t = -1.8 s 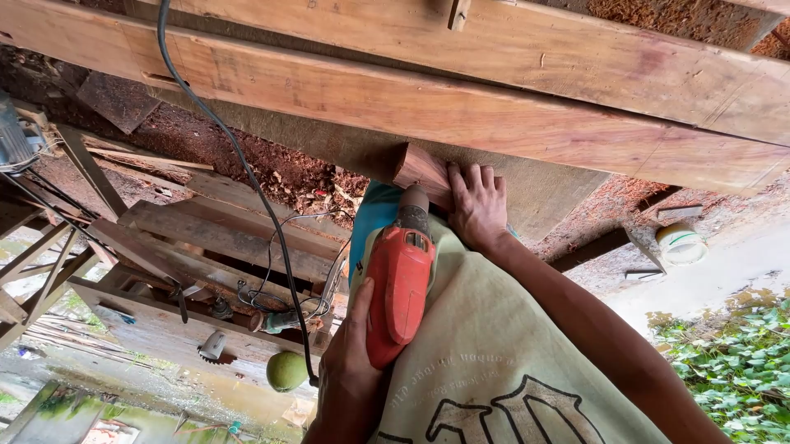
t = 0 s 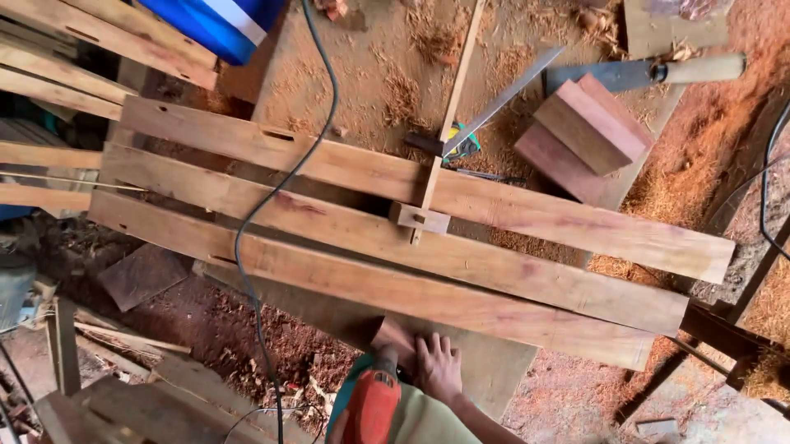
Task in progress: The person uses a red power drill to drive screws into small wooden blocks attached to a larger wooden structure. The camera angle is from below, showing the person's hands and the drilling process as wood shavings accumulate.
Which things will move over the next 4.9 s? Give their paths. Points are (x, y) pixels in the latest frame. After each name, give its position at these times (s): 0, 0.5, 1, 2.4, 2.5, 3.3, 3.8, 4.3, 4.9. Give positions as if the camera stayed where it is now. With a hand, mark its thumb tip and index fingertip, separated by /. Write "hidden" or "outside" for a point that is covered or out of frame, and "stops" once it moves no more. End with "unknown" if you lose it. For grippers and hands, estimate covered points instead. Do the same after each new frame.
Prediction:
red power drill: hidden (367, 412) (375, 392) outside outside outside outside stops
small reddish wooden block: (397, 339) (395, 341) (398, 339) (400, 340) (401, 338) (375, 332) stops
right hand: (405, 369)/(420, 337) (410, 366)/(416, 335) (412, 364)/(421, 337) (419, 366)/(423, 342) (419, 361)/(421, 337) (390, 364)/(405, 327) (386, 357)/(406, 329) stops

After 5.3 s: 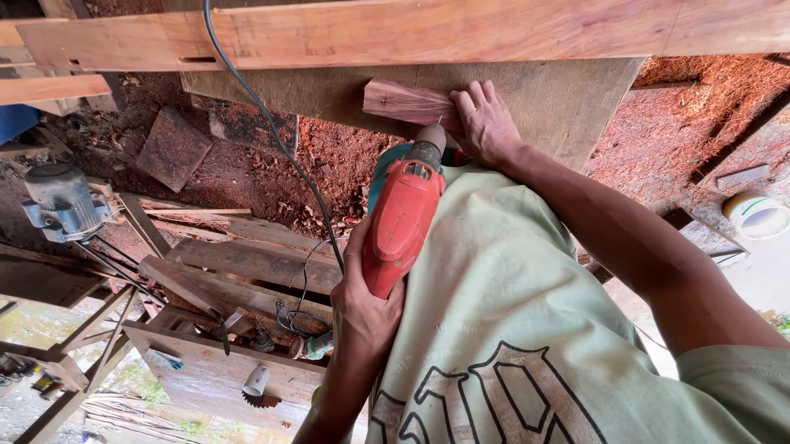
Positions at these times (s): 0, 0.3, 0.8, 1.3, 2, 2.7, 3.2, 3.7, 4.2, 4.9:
red power drill: (400, 221) (427, 207) (421, 195) (423, 190) (426, 184) (425, 182) (426, 180) (427, 179) (420, 187) (380, 236)
left hand: (396, 267)/(365, 222) (413, 264)/(389, 204) (418, 254)/(382, 192) (425, 246)/(386, 185) (430, 236)/(389, 181) (428, 235)/(389, 176) (425, 235)/(391, 177) (421, 234)/(392, 175) (414, 246)/(383, 190) (386, 304)/(334, 248)
right hand: (441, 124)/(452, 97) (444, 124)/(452, 100) (456, 128)/(449, 101) (454, 135)/(449, 103) (454, 129)/(448, 102) (456, 132)/(447, 104) (452, 132)/(447, 104) (452, 129)/(447, 105) (456, 128)/(455, 110) (433, 135)/(458, 104)

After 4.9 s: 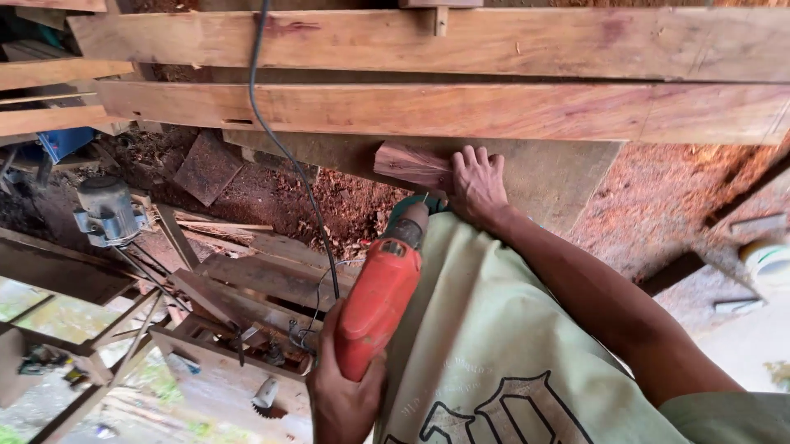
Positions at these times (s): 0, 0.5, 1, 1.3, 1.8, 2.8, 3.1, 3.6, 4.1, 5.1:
red power drill: (377, 296) (307, 314) (309, 294) (337, 288) (351, 280) (366, 269) (372, 261) (377, 253) (402, 243) (397, 244)
small reddish wooden block: (415, 166) (369, 161) (430, 169) (422, 171) (427, 160) (423, 162) (421, 162) (419, 166) (420, 157) (423, 153)
left hand: (377, 355)/(338, 305) (320, 358)/(277, 329) (318, 339)/(277, 303) (339, 334)/(302, 294) (352, 327)/(318, 285) (364, 318)/(329, 274) (366, 315)/(335, 262) (369, 310)/(341, 256) (403, 296)/(374, 236) (398, 291)/(368, 235)
right hand: (436, 193)/(459, 167) (381, 172)/(368, 147) (467, 178)/(456, 162) (438, 176)/(445, 166) (444, 178)/(454, 158) (441, 180)/(451, 164) (446, 179)/(451, 167) (446, 181)/(450, 171) (445, 171)/(454, 166) (450, 168)/(457, 164)

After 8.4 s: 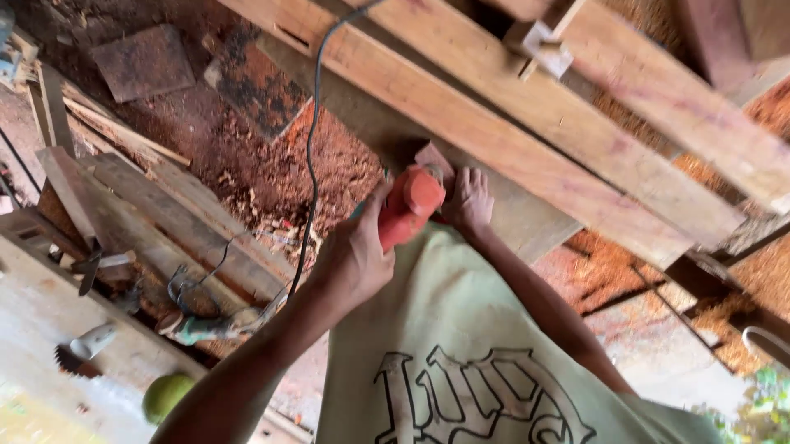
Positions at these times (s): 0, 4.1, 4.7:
red power drill: (411, 205) (436, 206) (426, 202)
small reddish wooden block: (436, 162) (454, 182) (454, 175)
left hand: (387, 247)/(387, 186) (409, 216)/(407, 222) (407, 240)/(405, 195)

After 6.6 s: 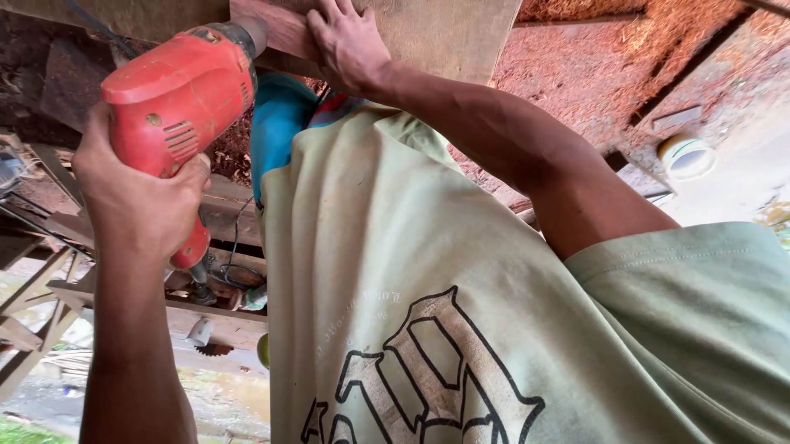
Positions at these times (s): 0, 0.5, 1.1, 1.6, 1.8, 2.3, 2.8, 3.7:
red power drill: (183, 99) (184, 102) (179, 93) (53, 198) (35, 211) (71, 207) (122, 146) (136, 148)
small reddish wooden block: (286, 27) (283, 30) (277, 20) (275, 18) (268, 8) (296, 49) (285, 17) (291, 30)
left hand: (202, 157)/(151, 114) (204, 161)/(151, 117) (181, 178)/(118, 89) (68, 300)/outside (71, 297)/outside (109, 265)/(7, 223) (144, 216)/(56, 153) (156, 212)/(77, 154)
right hand: (316, 59)/(317, 23) (289, 59)/(311, 18) (300, 83)/(314, 11) (303, 62)/outside (309, 41)/(261, 39) (320, 49)/(315, 13) (315, 26)/(322, 14) (330, 36)/(318, 11)

